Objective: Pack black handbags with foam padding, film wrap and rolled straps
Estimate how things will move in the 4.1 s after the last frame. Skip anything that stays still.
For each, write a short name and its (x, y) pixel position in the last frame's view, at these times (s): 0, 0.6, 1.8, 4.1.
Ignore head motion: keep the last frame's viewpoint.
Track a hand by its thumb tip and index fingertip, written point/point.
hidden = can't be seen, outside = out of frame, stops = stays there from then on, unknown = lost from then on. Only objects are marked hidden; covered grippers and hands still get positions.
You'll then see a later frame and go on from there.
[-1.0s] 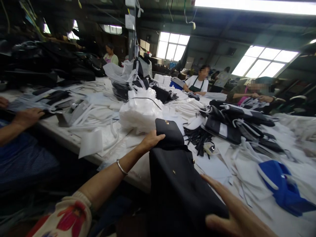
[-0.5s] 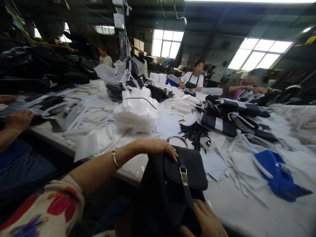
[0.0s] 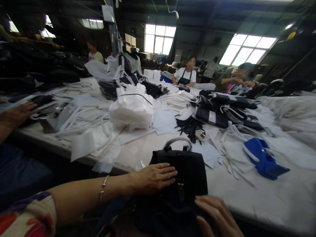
black handbag with buckle: (173, 192) (169, 195) (178, 164) hidden
left hand: (165, 190)/(180, 187) (171, 153)/(175, 149) (169, 146)/(170, 152) unknown
right hand: (194, 207)/(187, 194) (173, 191)/(167, 176) (219, 135)/(220, 136) unknown

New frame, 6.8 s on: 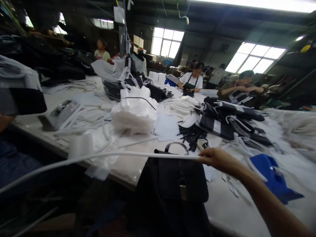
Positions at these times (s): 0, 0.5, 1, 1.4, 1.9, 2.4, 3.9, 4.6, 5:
long white foam tube: (94, 157) (71, 155) (108, 147) (110, 145) (109, 148) (101, 149) (97, 155) (96, 157) (100, 159)
short white foam tube pieces: hidden hidden hidden hidden (184, 144) (175, 150) (173, 146) (176, 144) (176, 154)
right hand: (195, 155)/(196, 156) (177, 164)/(174, 164) (182, 146)/(180, 150) (177, 143)/(179, 145) (177, 131)/(173, 133) (178, 151)/(174, 149) (181, 150)/(182, 151) (185, 147)/(186, 147) (186, 145)/(184, 145)

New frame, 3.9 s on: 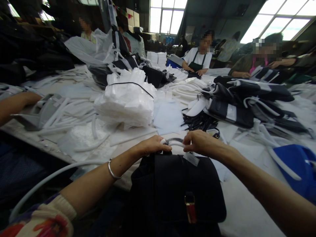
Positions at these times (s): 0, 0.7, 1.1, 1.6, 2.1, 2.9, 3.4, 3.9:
long white foam tube: (69, 167) (67, 168) (64, 175) (73, 171) (164, 144) (166, 142) (107, 158) hidden
short white foam tube pieces: (176, 143) (180, 141) (179, 159) (162, 163) (182, 140) (188, 144) (187, 142) (203, 136)
left hand: (175, 150)/(168, 151) (173, 145)/(169, 146) (168, 126)/(169, 131) (182, 144)/(180, 128) (168, 152)/(174, 139) (165, 145)/(165, 143) (162, 135)/(163, 139) (163, 134)/(159, 137)
right hand: (186, 147)/(187, 149) (192, 144)/(192, 144) (193, 147)/(190, 144) (175, 150)/(175, 146) (195, 143)/(195, 138) (207, 145)/(206, 140) (202, 144)/(202, 141) (212, 138)/(215, 138)

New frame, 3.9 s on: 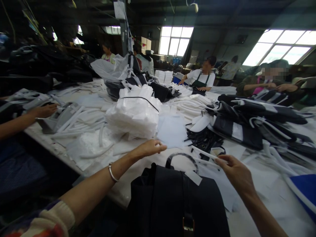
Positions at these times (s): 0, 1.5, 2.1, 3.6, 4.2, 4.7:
long white foam tube: hidden hidden (165, 153) (118, 174) (102, 215) (95, 216)
short white foam tube pieces: (206, 154) (180, 157) (174, 159) (175, 143) (172, 144) (176, 153)
left hand: (166, 148)/(162, 150) (172, 169)/(165, 165) (171, 160)/(168, 162) (167, 145)/(173, 133) (177, 148)/(176, 132) (166, 167)/(168, 157)
right hand: (216, 157)/(220, 157) (189, 162)/(191, 167) (179, 158)/(179, 157) (187, 138)/(188, 136) (171, 149)/(172, 145) (178, 144)/(170, 142)

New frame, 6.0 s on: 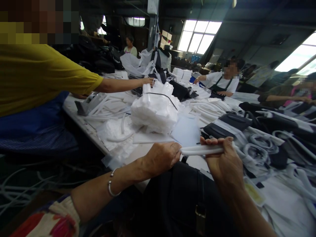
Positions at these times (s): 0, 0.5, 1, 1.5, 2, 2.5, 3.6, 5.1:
long white foam tube: (182, 150) (146, 170) (176, 148) (179, 149) (178, 153) (182, 156) (176, 149) (173, 146)
short white foam tube pieces: (201, 151) (213, 158) (180, 161) (199, 145) (205, 151) (207, 151) (179, 159) (199, 157)
left hand: (180, 153)/(179, 154) (163, 126)/(164, 130) (189, 135)/(194, 134) (185, 149)/(188, 146) (187, 157)/(188, 157) (187, 161)/(186, 164) (191, 134)/(197, 134) (169, 149)/(171, 154)
right hand: (230, 134)/(222, 141) (234, 137)/(229, 147) (186, 140)/(180, 138) (217, 129)/(210, 131) (226, 135)/(222, 135) (229, 136)/(226, 136) (189, 140)/(186, 136) (219, 139)/(216, 137)

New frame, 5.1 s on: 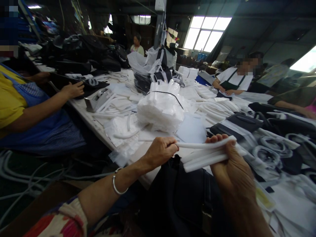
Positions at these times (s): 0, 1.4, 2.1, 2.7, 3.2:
long white foam tube: (180, 145) (178, 157) (177, 154) (176, 155) (178, 145)
short white foam tube pieces: (206, 157) (181, 168) (207, 154) (206, 155) (205, 157)
left hand: (176, 147)/(177, 153) (193, 136)/(196, 140) (186, 160)/(186, 152) (184, 160)/(186, 153) (173, 148)/(173, 155)
right hand: (228, 139)/(225, 137) (190, 145)/(188, 141) (215, 137)/(218, 135) (218, 140)/(222, 137) (214, 139)/(218, 137)

